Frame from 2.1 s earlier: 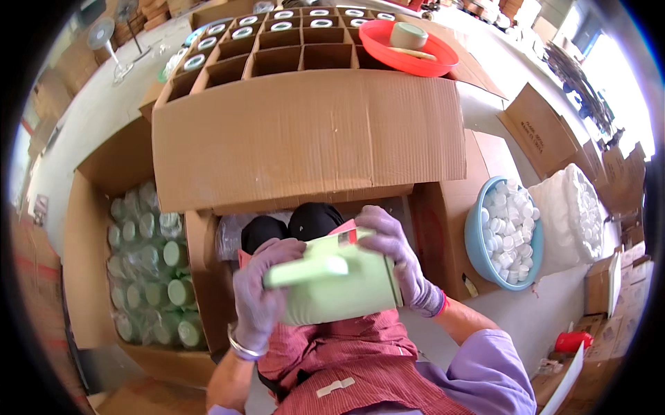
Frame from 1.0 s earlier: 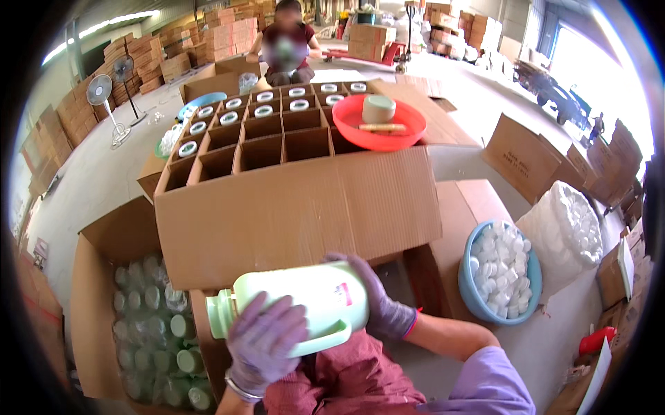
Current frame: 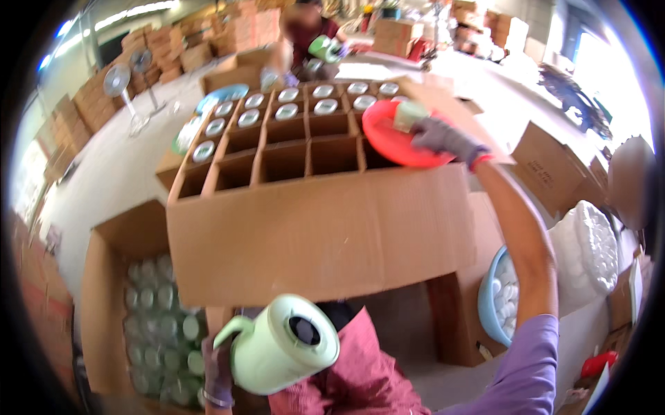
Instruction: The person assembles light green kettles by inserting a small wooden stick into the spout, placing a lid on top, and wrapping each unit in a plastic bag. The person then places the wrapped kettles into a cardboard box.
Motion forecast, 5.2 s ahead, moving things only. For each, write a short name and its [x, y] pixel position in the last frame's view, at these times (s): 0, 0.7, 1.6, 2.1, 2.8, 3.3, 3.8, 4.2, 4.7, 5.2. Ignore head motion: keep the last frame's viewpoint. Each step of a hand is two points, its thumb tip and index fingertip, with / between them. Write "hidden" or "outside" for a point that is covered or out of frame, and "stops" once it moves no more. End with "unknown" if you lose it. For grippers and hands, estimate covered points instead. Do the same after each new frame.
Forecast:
light green kettle: [281, 348] [285, 352] [326, 373] [275, 343] [286, 313] [265, 280] [250, 281] [238, 311] [256, 319] [334, 390]
light green cup lid: [410, 115] [410, 115] [410, 115] [410, 115] [410, 115] [410, 115] [314, 218] [310, 295] [297, 330] [312, 347]
red-handled metal tool: [403, 243] [339, 367] [419, 133] [442, 149] [442, 149] [442, 149] [442, 149] [442, 149] hidden hidden
white plastic stopper: hidden hidden hidden hidden [381, 322] [344, 265] hidden hidden hidden hidden
left hand: [233, 341]/[236, 333] [259, 338]/[263, 330] [298, 395]/[291, 358] [271, 375]/[268, 358] [280, 361]/[285, 353] [254, 331]/[266, 321] [245, 333]/[254, 322] [251, 356]/[246, 341] [269, 370]/[274, 358] [282, 394]/[285, 380]
right hand: [413, 143]/[414, 140] [330, 355]/[318, 353] [430, 137]/[428, 131] [508, 278]/[509, 271] [354, 362]/[376, 286] [353, 163]/[350, 136] [334, 248]/[314, 186] [310, 330]/[304, 267] [314, 358]/[282, 318] [322, 357]/[297, 335]

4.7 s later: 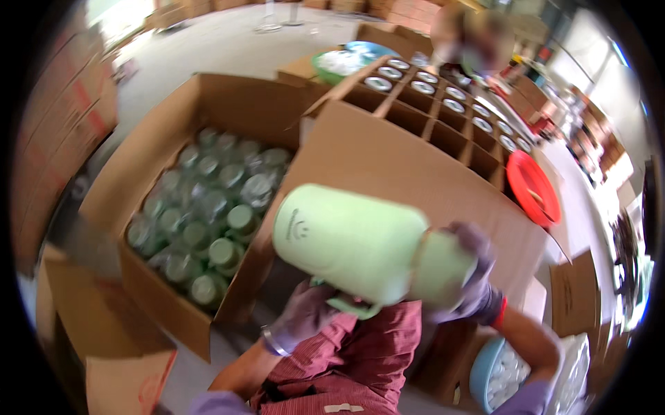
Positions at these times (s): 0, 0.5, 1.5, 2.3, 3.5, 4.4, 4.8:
light green kettle: [355, 245] [366, 348] [354, 352] [358, 356] [358, 356] [355, 358] [351, 352]
light green cup lid: [441, 268] [389, 297] [375, 311] [384, 314] [384, 314] [371, 317] [368, 309]
clear plastic bag: hidden hidden [160, 209] [194, 150] [409, 169] [368, 314] [360, 333]
left hand: [334, 298]/[346, 290] [302, 329]/[324, 316] [173, 204]/[160, 192] [137, 119]/[150, 107] [403, 230]/[400, 204] [307, 346]/[305, 346] [320, 344]/[327, 325]
right hand: [427, 301]/[457, 248] [401, 309]/[381, 280] [359, 292]/[345, 273] [293, 239]/[285, 181] [433, 195]/[427, 182] [385, 364]/[399, 348] [369, 407]/[378, 395]

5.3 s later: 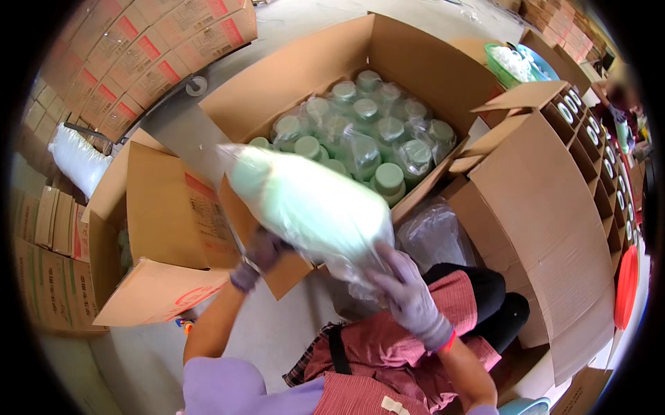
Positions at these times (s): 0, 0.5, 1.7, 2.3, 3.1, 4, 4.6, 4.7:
light green kettle: [314, 207] [262, 159] [285, 137] [285, 137] [285, 137] [285, 137] hidden hidden
light green kettle: hidden hidden [254, 168] [251, 143] [519, 250] [454, 368] [481, 374] [482, 380]
light green cup lid: [253, 171] [251, 130] [281, 128] [281, 128] [281, 128] [281, 128] hidden hidden
light green cup lid: hidden hidden [247, 158] [230, 119] hidden hidden [401, 245] [444, 249]
clear plastic bag: [310, 210] [262, 159] [286, 129] [286, 129] hidden hidden hidden hidden
left hand: [286, 237]/[291, 222] [237, 156]/[237, 146] [277, 168]/[275, 167] [264, 140]/[271, 137] [457, 261]/[460, 232] [379, 279]/[379, 271] [397, 250]/[391, 226] [430, 255]/[430, 228]
right hand: [384, 290]/[372, 272] [372, 219]/[370, 198] [351, 231]/[345, 199] [348, 228]/[343, 196] [492, 313]/[516, 301] [482, 368]/[499, 336] [493, 359]/[510, 323] [499, 329]/[529, 291]

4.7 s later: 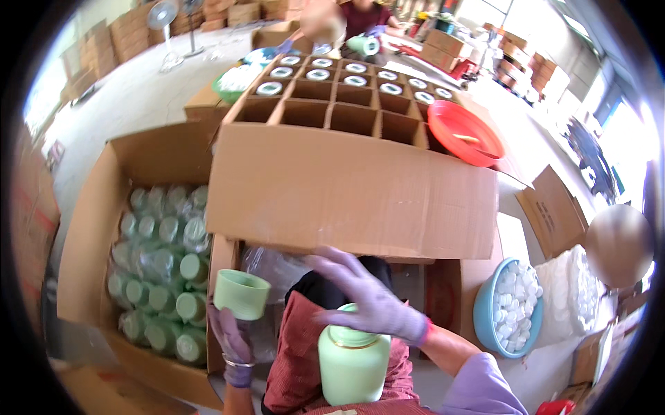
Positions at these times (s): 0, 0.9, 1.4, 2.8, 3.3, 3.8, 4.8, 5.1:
light green kettle: [353, 361] [358, 334] [334, 295] [303, 274] [293, 275] [294, 285] [291, 283] [284, 287]
light green cup lid: [241, 294] [455, 111] hidden [464, 118] stops
small knife with pale wooden handle: [467, 138] [467, 138] hidden [355, 309] [346, 306] [330, 338] [337, 381] [377, 316]
left hand: [228, 309]/[222, 288] [336, 339]/[336, 315] [294, 355]/[255, 273] [328, 314]/[324, 276] [326, 312]/[328, 290] [326, 322]/[296, 314] [321, 331]/[297, 314] [310, 319]/[284, 308]
right hand: [318, 318]/[316, 267] [449, 130]/[448, 110] [448, 122]/[450, 119] [371, 319]/[369, 303] [369, 319]/[370, 309] [339, 340]/[344, 349] [311, 354]/[307, 368] [327, 360]/[327, 350]

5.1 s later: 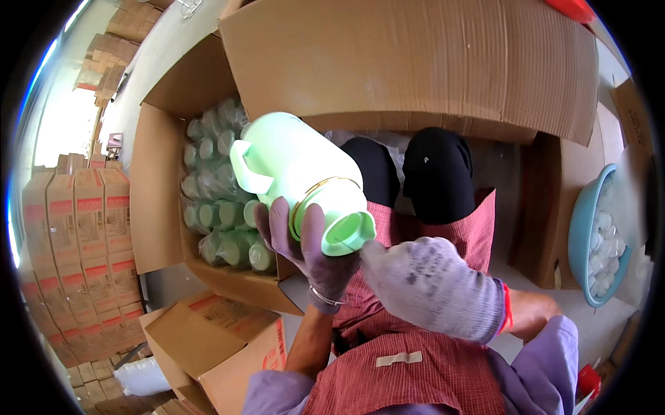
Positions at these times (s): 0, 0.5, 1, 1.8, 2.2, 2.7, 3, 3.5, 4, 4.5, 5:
light green kettle: [303, 178] [280, 188] [389, 238] [393, 264] [393, 258] [379, 257] stops
small knife with pale wooden handle: [441, 228] [512, 52] outside outside outside outside outside hidden hidden hidden hidden
green kettle base cap with black center: hidden hidden [447, 164] [396, 219] [398, 215] [336, 123] [390, 121] [351, 96] outside stops
left hand: [363, 216]/[312, 207] [218, 249]/[205, 220] [359, 242]/[346, 211] [295, 221]/[337, 207] [366, 269]/[362, 189] [277, 158]/[336, 107] [426, 194]/[397, 120] [321, 131]/[359, 108] [381, 97]/[355, 68] [370, 96]/[374, 79] [306, 82]/[331, 57]

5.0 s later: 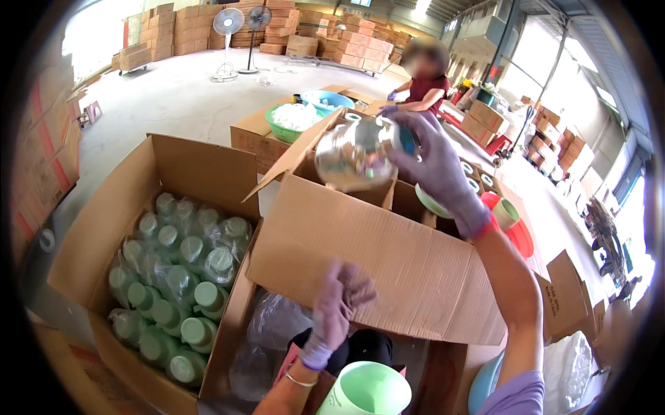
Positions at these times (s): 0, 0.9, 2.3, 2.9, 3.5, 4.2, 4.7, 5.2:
light green kettle: [366, 394] outside [286, 402] [308, 373] [347, 411] [372, 412] outside outside
green kettle base cap with black center: [433, 199] [433, 199] [433, 199] [433, 199] [443, 195] [378, 344] [352, 397] [413, 408]
silver glass vacuum liner: [359, 155] [266, 404] [300, 394] [328, 399] [352, 401] [373, 401] hidden hidden
left hand: [330, 281]/[344, 263] outside/[257, 385] [283, 413]/[267, 382] [261, 364]/[258, 338] [354, 405]/[357, 387] [384, 391]/[393, 345] outside/[360, 393] [341, 401]/[342, 394]
right hand: [388, 153]/[395, 118] outside outside/[341, 371] outside/[382, 379] [446, 196]/[437, 173] [390, 356]/[385, 333] [354, 388]/[346, 374] [422, 404]/[401, 383]

